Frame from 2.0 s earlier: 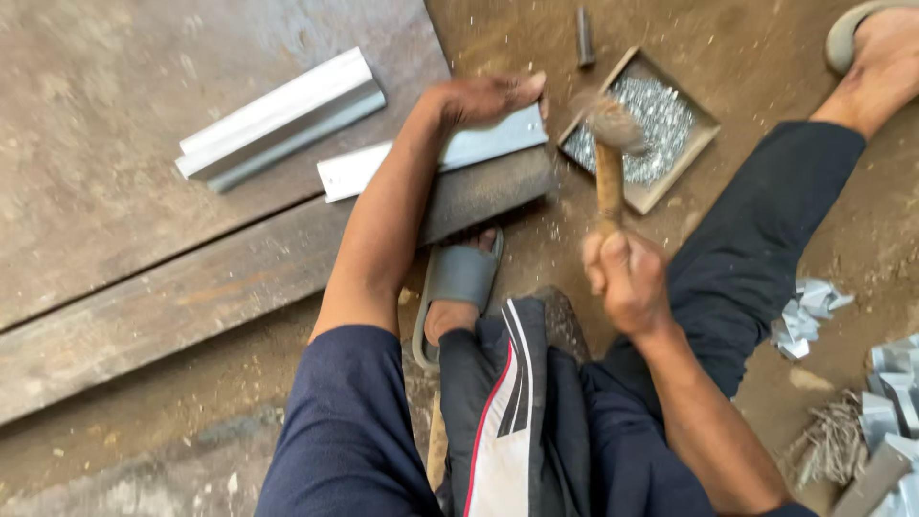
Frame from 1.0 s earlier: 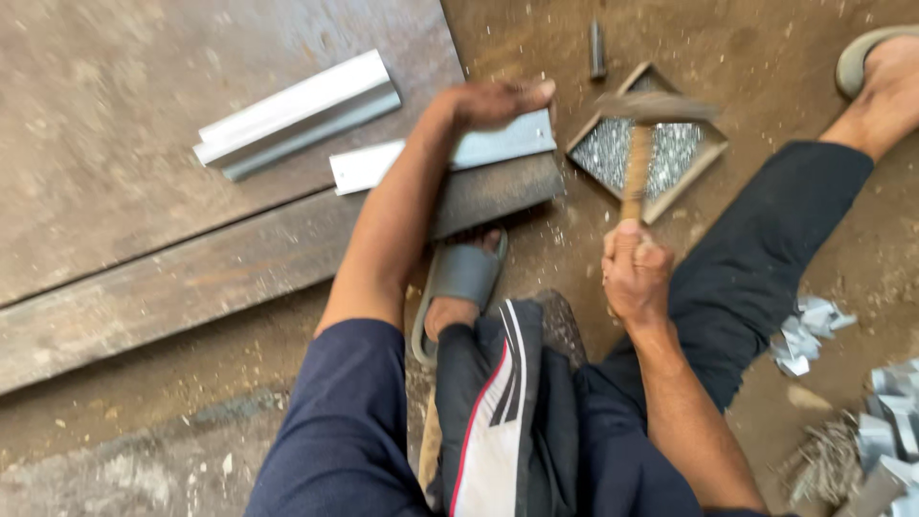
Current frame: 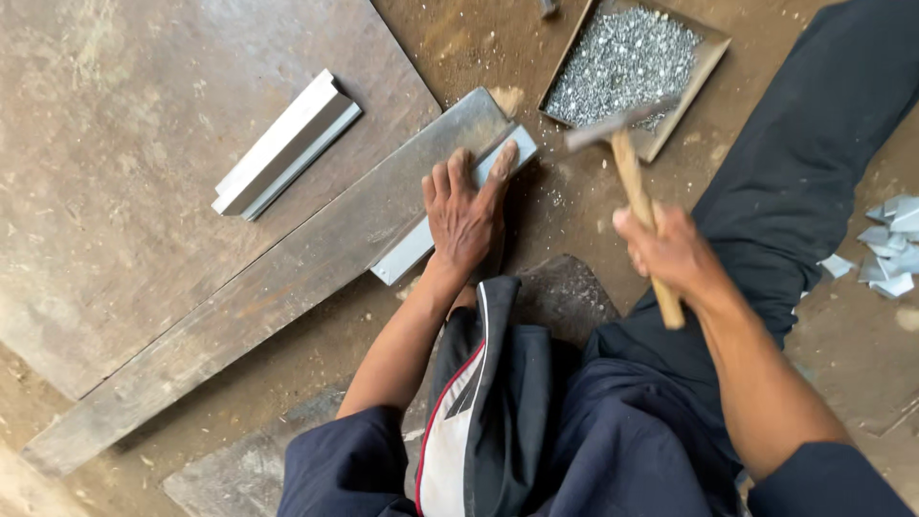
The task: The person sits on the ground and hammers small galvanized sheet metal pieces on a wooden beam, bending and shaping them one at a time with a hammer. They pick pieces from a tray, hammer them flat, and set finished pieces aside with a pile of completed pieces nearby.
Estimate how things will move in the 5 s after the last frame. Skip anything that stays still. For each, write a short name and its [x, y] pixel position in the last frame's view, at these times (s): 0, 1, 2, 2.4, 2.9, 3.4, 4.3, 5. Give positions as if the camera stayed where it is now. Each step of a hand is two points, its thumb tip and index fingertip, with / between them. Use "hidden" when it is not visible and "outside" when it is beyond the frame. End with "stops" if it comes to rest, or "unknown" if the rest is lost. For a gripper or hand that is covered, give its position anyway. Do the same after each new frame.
wooden-handled hammer: [635, 194] [587, 252] [587, 252] [587, 252] [587, 252] [587, 252] [587, 252] [583, 198]
long folded sheet metal channel: [448, 213] [460, 190] [457, 185] [454, 191] [453, 211] [449, 197] [454, 198] [507, 166]
left hand: [493, 190]/[513, 145] [507, 168]/[527, 122] [501, 167]/[523, 122] [503, 170]/[523, 128] [507, 201]/[532, 164] [498, 177]/[517, 138] [519, 171]/[521, 114] [520, 181]/[525, 119]
right hand: [616, 227]/[623, 238] [629, 90]/[635, 83] [635, 75]/[637, 83] [565, 129]/[565, 117] [528, 138]/[524, 132] [528, 136]/[527, 116] [544, 160]/[577, 122] [601, 250]/[593, 257]

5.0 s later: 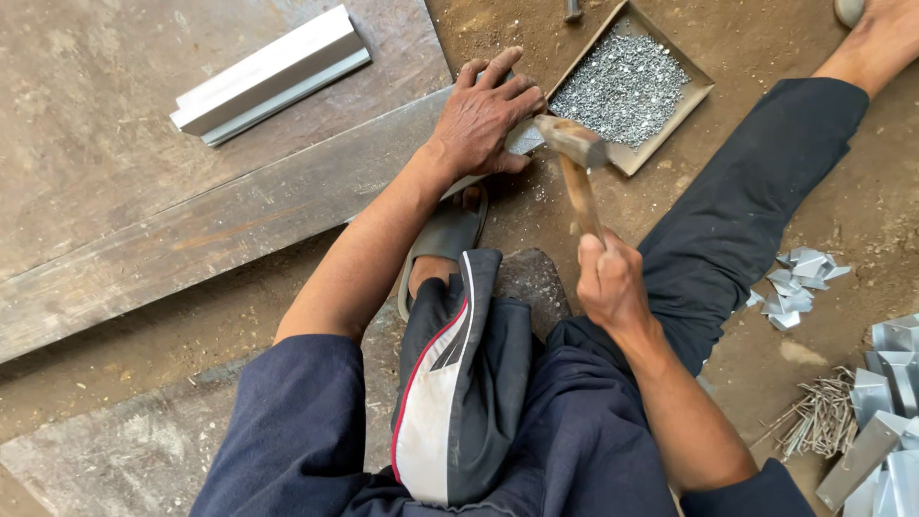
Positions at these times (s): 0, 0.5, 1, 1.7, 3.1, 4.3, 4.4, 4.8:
wooden-handled hammer: [579, 187] [589, 187] [586, 163] [601, 225] [569, 208] [580, 262] stops
long folded sheet metal channel: [510, 146] [500, 154] [510, 141] [452, 173] [377, 125] [829, 471] [843, 478] outside
left hand: [518, 163]/[536, 105] [519, 165]/[532, 99] [520, 166]/[530, 93] [517, 165]/[533, 103] [415, 160]/[392, 78] [453, 221]/[461, 204] [454, 213]/[464, 196] [453, 206]/[458, 182]
right hand: [591, 235]/[580, 242] [602, 227]/[579, 269] [589, 211]/[586, 234] [600, 261]/[596, 293] [557, 257]/[563, 264] [825, 437]/[813, 453] [838, 450]/[823, 468] outside

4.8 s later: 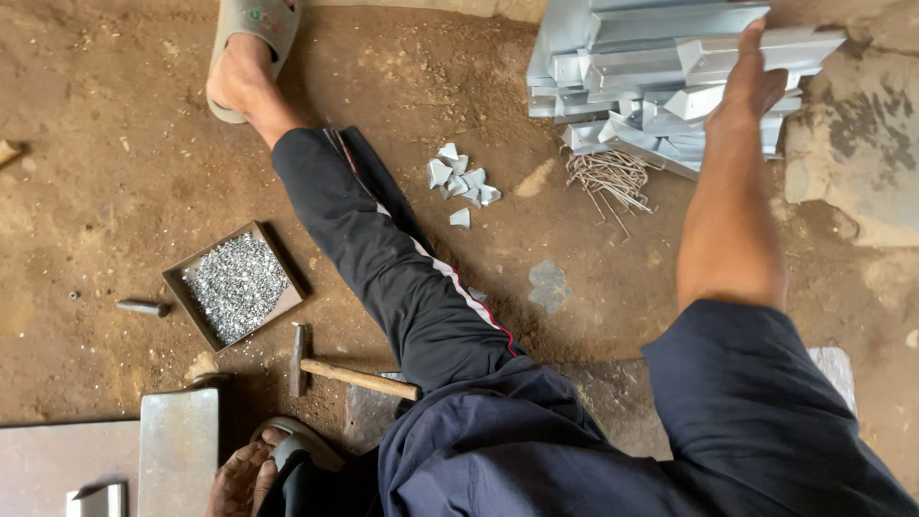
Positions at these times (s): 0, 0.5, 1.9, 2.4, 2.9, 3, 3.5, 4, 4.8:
long folded sheet metal channel: [93, 503] outside [156, 388] [233, 362] [174, 364] [142, 409] outside outside outside
small sheet metal end cap: [459, 218] [459, 218] [459, 218] [459, 218] [459, 218] [459, 218] [456, 211] [335, 339] [249, 379]
left hand: [266, 461]/[249, 446] outside [31, 484]/[43, 446] [206, 401]/[184, 386] [171, 404]/[86, 398] [151, 446]/[61, 437] [203, 514]/[156, 507] [230, 436]/[234, 411] [248, 372]/[259, 367]
right hand: outside/[773, 26] [364, 282]/[353, 253] [194, 439]/[154, 389] [220, 417]/[201, 383] [228, 423]/[194, 389] [274, 340]/[261, 321] [450, 219]/[456, 221] [344, 320]/[336, 335] [249, 397]/[221, 381]

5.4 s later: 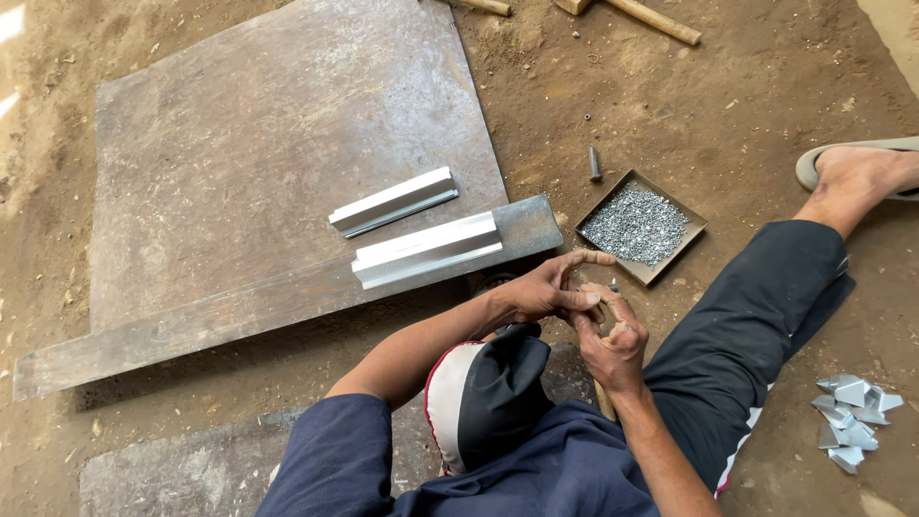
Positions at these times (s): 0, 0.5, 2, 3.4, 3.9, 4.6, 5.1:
wooden-handled hammer: [602, 388] [602, 388] [602, 388] [614, 262] [594, 346] stops
long folded sheet metal channel: [427, 248] [427, 248] [489, 256] [492, 244] stops
small sheet metal end cap: [597, 304] [604, 280] [564, 230] hidden hidden hidden hidden
left hand: [595, 300]/[614, 262] [601, 280]/[598, 284] [527, 250]/[522, 225] [558, 227]/[565, 200] [558, 225]/[574, 209] [557, 211]/[570, 204] [557, 193]/[562, 211]
right hand: [579, 309]/[589, 287] [600, 286]/[612, 264] [560, 244]/[558, 225] [599, 277]/[609, 299] [625, 277]/[633, 280] [641, 233]/[639, 236] [616, 236]/[619, 231]

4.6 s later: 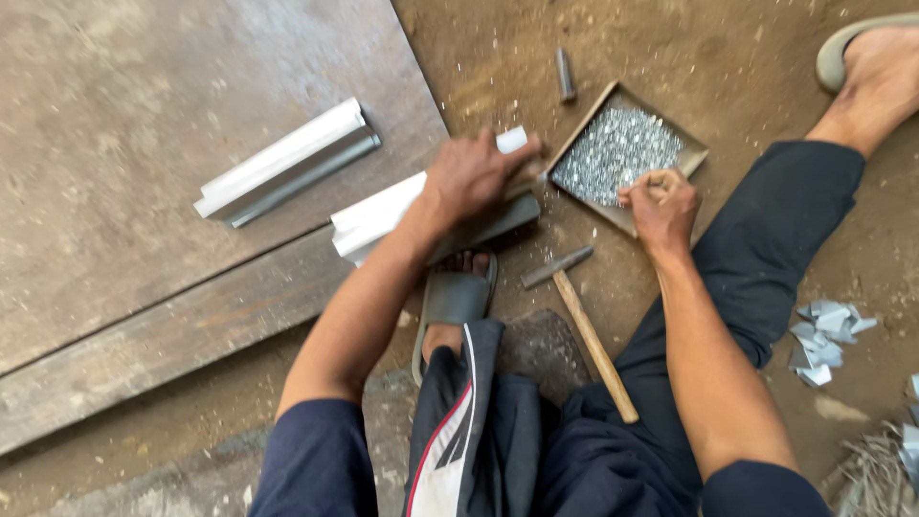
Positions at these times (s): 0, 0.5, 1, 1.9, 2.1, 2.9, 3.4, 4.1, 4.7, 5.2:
wooden-handled hammer: [584, 325] [584, 325] [584, 325] [583, 271] [575, 224] [586, 210] [591, 182] [715, 310] [626, 317] [634, 255]
long folded sheet metal channel: [428, 198] [433, 197] [429, 179] [434, 195] [436, 198] [438, 201] [433, 192] [437, 195] [417, 247] [454, 251]
left hand: [524, 160]/[540, 144] [521, 131]/[526, 149] [507, 98]/[513, 127] [520, 128]/[525, 156] [523, 123]/[526, 155] [525, 126]/[531, 144] [523, 118]/[535, 140] [521, 122]/[528, 139] [499, 236]/[515, 194] [506, 241]/[532, 210]
right hand: [631, 172]/[630, 177] [602, 183]/[606, 175] [508, 160]/[509, 152] [582, 303]/[590, 318] [586, 268]/[586, 286] [593, 247]/[592, 278] [597, 251]/[590, 285] [633, 275]/[611, 302] [609, 343]/[621, 372] [630, 272]/[626, 311]

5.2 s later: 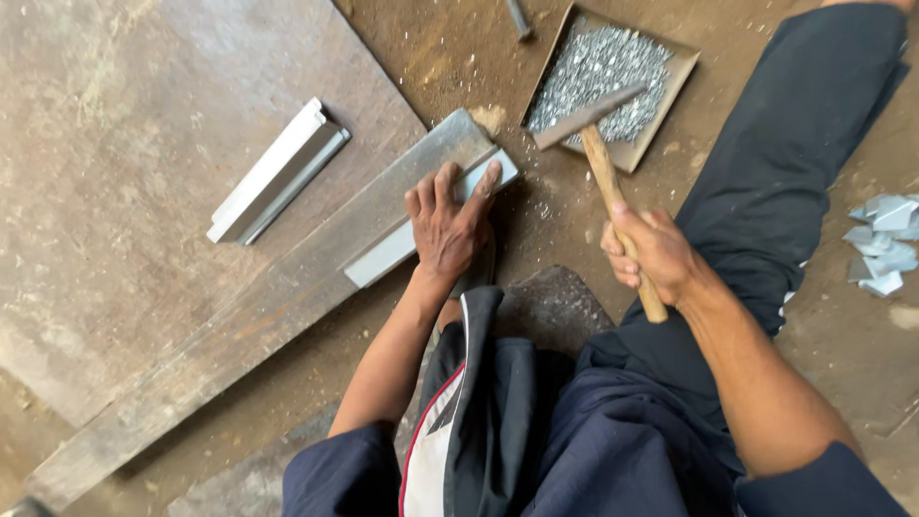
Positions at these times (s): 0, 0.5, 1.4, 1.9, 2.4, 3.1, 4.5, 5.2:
wooden-handled hammer: [609, 187] [594, 251] [579, 258] [579, 258] [579, 258] [579, 258] [550, 198] [547, 188]
long folded sheet metal channel: [428, 223] [430, 218] [429, 219] [427, 218] [432, 241] [426, 222] [425, 218] [433, 214]
left hand: [481, 201]/[496, 163] [486, 194]/[500, 160] [486, 193]/[500, 158] [486, 194]/[500, 159] [497, 227]/[517, 195] [483, 201]/[495, 163] [505, 185]/[508, 126] [505, 186]/[505, 124]
right hand: [617, 205]/[619, 247] [582, 279]/[614, 297] [592, 101]/[600, 122] [587, 97]/[589, 114] [528, 160]/[524, 152] [511, 163]/[507, 143] [579, 248]/[587, 265] [573, 245]/[583, 257]

